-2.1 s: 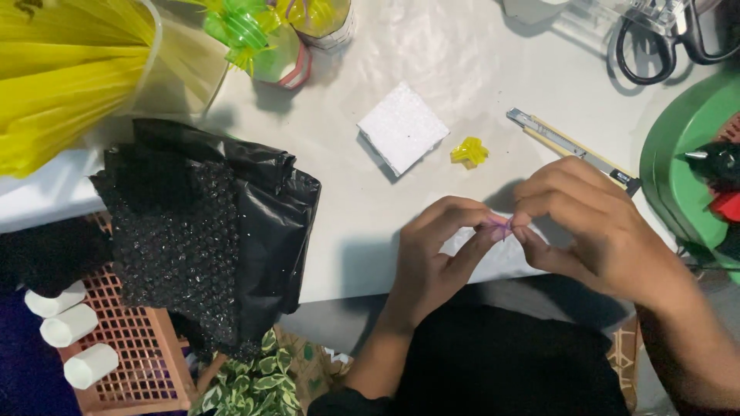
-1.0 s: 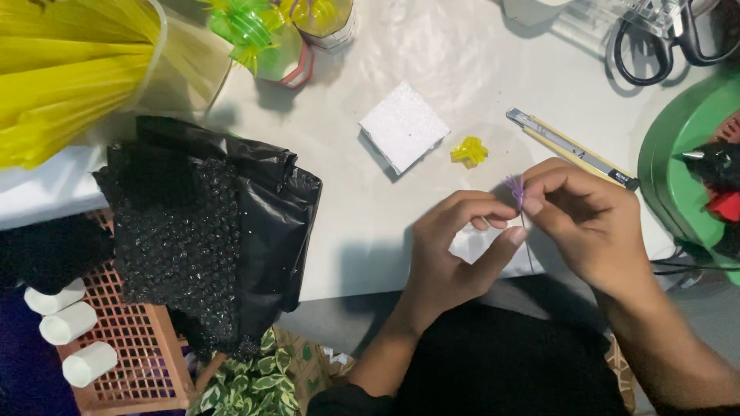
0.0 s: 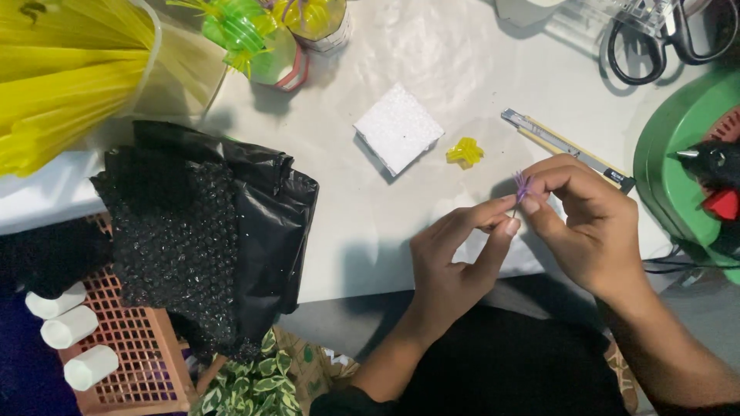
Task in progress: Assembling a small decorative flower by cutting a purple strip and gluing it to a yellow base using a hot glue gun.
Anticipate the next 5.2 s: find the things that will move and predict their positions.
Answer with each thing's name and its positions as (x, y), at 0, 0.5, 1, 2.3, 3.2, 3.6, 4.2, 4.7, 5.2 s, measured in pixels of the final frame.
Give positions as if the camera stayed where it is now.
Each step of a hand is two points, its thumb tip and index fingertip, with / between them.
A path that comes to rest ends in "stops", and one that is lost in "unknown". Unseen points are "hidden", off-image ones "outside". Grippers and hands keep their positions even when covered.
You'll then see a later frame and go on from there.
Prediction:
purple fringed stamen on wire: (521, 190) (514, 191) (511, 190) (501, 193) (500, 194) (502, 198) (496, 200) (504, 203) (504, 204)
left hand: (511, 221)/(509, 204) (509, 221)/(506, 202) (501, 220)/(502, 205) (500, 220)/(463, 230) (502, 220)/(455, 237) (500, 224)/(454, 237) (499, 225)/(452, 231) (503, 229)/(459, 231) (501, 225)/(482, 228)
right hand: (527, 199)/(525, 198) (520, 201)/(519, 201) (518, 200)/(515, 194) (507, 206)/(505, 206) (505, 209)/(505, 211) (508, 217)/(504, 208) (513, 224)/(507, 210) (510, 217)/(513, 215) (509, 208)/(511, 209)

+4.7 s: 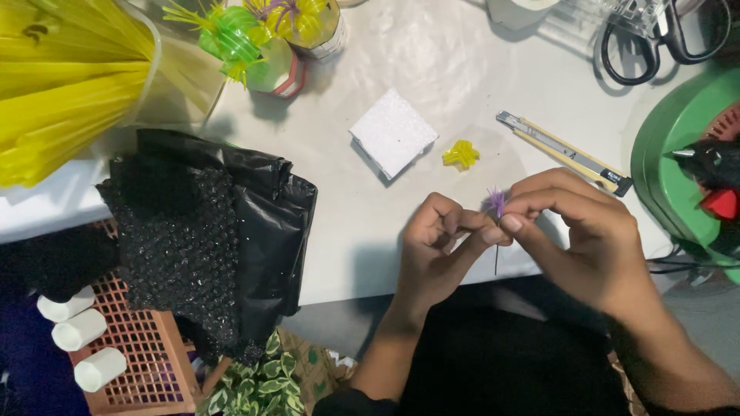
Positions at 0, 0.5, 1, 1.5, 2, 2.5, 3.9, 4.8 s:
purple fringed stamen on wire: (497, 205) (497, 205) (498, 203) (568, 190) (553, 192) (714, 222) (698, 188) (668, 153)
small yellow plastic flower: (460, 155) (460, 155) (460, 155) (460, 155) (465, 150) (531, 144) (535, 155) (526, 147)
left hand: (497, 230)/(455, 233) (495, 226)/(476, 229) (495, 224)/(454, 242) (476, 212)/(451, 196) (454, 165)/(447, 157) (510, 164)/(490, 147) (519, 171)/(489, 154) (511, 164)/(479, 151)
right hand: (504, 218)/(506, 216) (502, 209)/(504, 210) (499, 213)/(504, 209) (540, 204)/(545, 199) (529, 205)/(534, 204) (619, 235)/(649, 227) (607, 163)/(606, 152) (582, 126)/(597, 128)

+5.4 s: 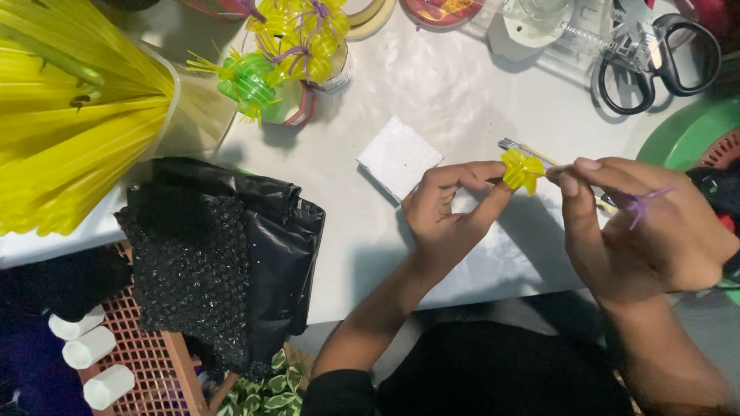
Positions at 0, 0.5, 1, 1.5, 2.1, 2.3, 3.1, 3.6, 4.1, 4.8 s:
purple fringed stamen on wire: (636, 202) (645, 171) (664, 193) (651, 211) (613, 147) (608, 142) (569, 159) (558, 161) (552, 159) (559, 162)
small yellow plastic flower: (521, 170) (525, 172) (525, 176) (523, 182) (536, 183) (537, 184) (527, 181) (527, 178) (530, 179) (532, 183)
left hand: (510, 180)/(481, 184) (510, 178)/(487, 190) (509, 185)/(488, 184) (508, 193)/(481, 173) (521, 191)/(494, 177) stops
right hand: (567, 166)/(582, 185) (574, 144)/(586, 157) (572, 166)/(566, 171) (563, 193)/(573, 172) (553, 156)/(575, 164) (546, 161)/(565, 161) (539, 172)/(544, 166) (536, 173)/(554, 161) (547, 171)/(550, 160) (549, 173)/(555, 159)

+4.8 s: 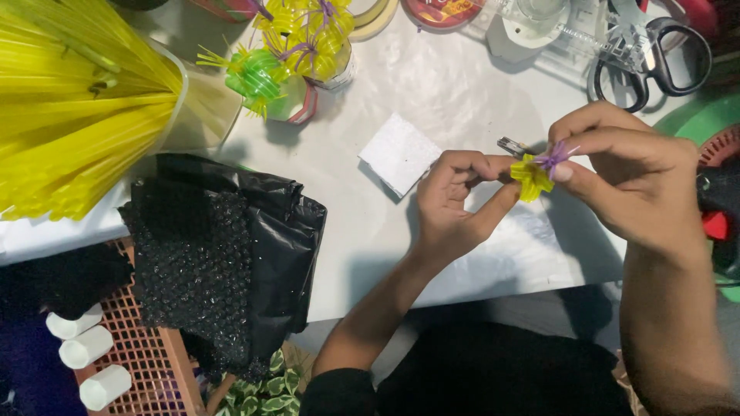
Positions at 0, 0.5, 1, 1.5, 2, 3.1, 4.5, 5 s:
purple fringed stamen on wire: (556, 157) (540, 163) (535, 168) (525, 167) (522, 165) (516, 164) stops
small yellow plastic flower: (531, 177) (522, 173) (526, 175) (517, 171) (514, 171) (507, 174) stops
left hand: (518, 187)/(491, 174) (513, 184)/(485, 175) (516, 185)/(486, 175) (510, 184)/(478, 184) (506, 182)/(474, 192) (497, 186)/(467, 182) (505, 190)/(460, 189) (503, 195)/(458, 191)
right hand: (547, 169)/(552, 155) (535, 178)/(540, 161) (540, 170)/(536, 161) (530, 167)/(534, 156) (524, 165)/(528, 156) (523, 186)/(532, 166) (702, 217)/(699, 214) unknown

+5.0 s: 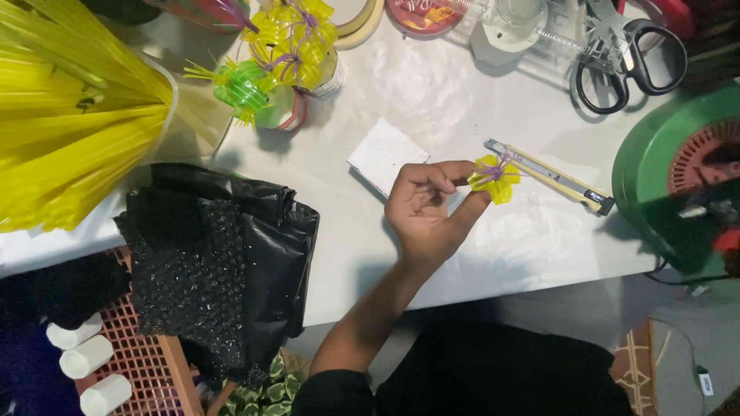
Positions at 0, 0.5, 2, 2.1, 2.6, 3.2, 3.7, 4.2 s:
purple fringed stamen on wire: (501, 169) (508, 166) (531, 179) (530, 185) (539, 170) (535, 168) (515, 161) (503, 162)
small yellow plastic flower: (494, 178) (501, 177) (526, 190) (525, 192) (535, 180) (535, 176) (518, 171) (512, 175)
black hot glue gun: hidden hidden (665, 182) (659, 180) (674, 157) (708, 164) (623, 194) (607, 189)
left hand: (490, 194)/(447, 191) (500, 196)/(454, 190) (520, 206)/(485, 187) (516, 204)/(487, 184) (530, 208)/(501, 164) (526, 196)/(493, 169) (515, 201)/(483, 166) (496, 187)/(486, 179)

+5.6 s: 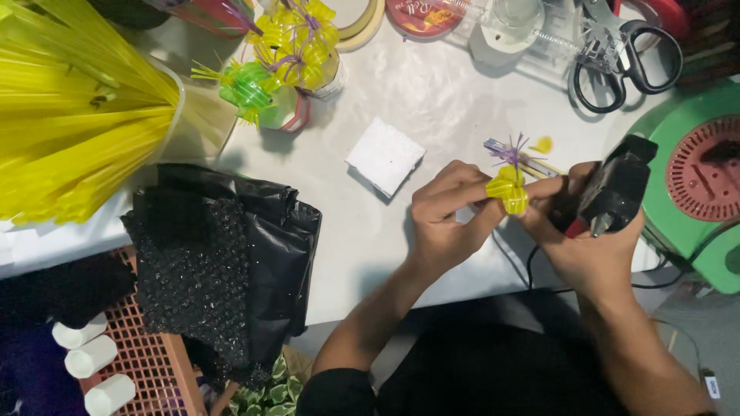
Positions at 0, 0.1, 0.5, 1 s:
purple fringed stamen on wire: (510, 154) (505, 151) (483, 164) (493, 187)
black hot glue gun: (616, 188) (616, 187) (632, 188) (629, 203)
right hand: (517, 207)/(567, 187) (518, 205)/(568, 186) (522, 203)/(578, 190) (524, 211)/(577, 203)

